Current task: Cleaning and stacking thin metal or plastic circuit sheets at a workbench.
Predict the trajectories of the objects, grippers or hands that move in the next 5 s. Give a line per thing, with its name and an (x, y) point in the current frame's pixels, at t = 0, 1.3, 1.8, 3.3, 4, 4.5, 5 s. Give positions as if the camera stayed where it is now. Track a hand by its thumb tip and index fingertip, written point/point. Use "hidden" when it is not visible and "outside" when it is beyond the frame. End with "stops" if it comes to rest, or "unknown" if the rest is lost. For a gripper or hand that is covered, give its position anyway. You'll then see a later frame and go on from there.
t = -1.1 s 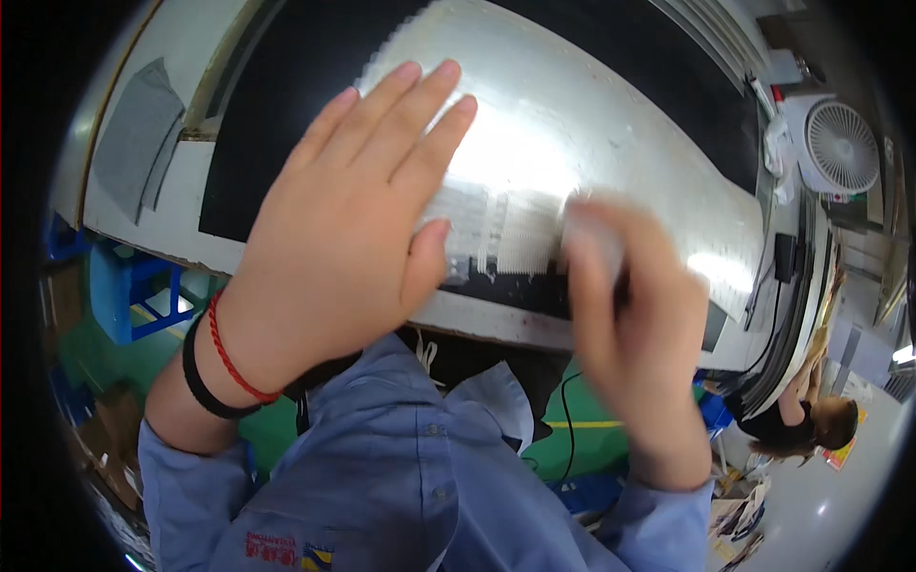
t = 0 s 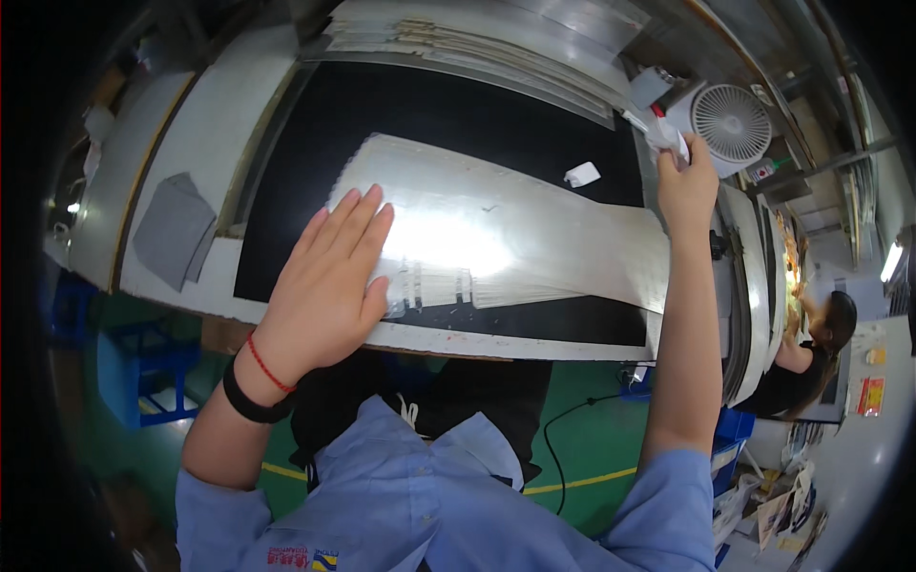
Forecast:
white wiping cloth: (666, 139) (449, 265) (469, 255) (503, 226) (528, 238) (544, 213) (544, 213)
right hand: (662, 148)/(673, 134) (477, 263)/(468, 249) (495, 262)/(479, 242) (519, 263)/(507, 245) (507, 283)/(488, 252) (499, 378)/(496, 333) (482, 405)/(483, 383)

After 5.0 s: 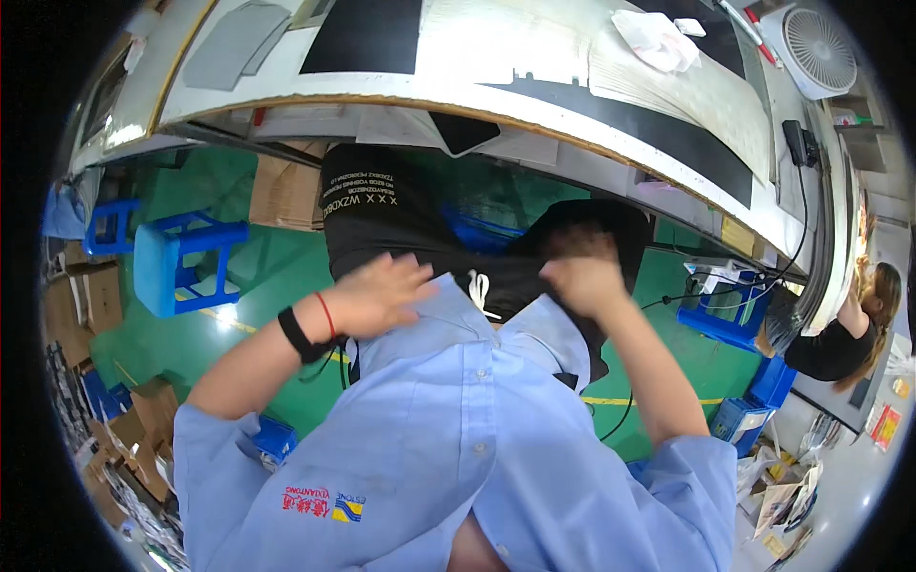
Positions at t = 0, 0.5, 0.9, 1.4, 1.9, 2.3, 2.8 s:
white wiping cloth: (655, 40) (655, 40) (655, 40) (655, 40) (646, 52) (609, 38) (663, 128)
left hand: (406, 319)/(426, 288) (421, 305)/(435, 278) (434, 266)/(424, 264) (444, 116)/(463, 87) (447, 130)/(467, 83) (449, 121)/(476, 76) (455, 101)/(490, 49)
right hand: (552, 273)/(555, 250) (551, 296)/(543, 270) (568, 268)/(582, 265) (660, 101)/(669, 63) (666, 89)/(653, 53) (608, 99)/(595, 57) (670, 105)/(661, 76)

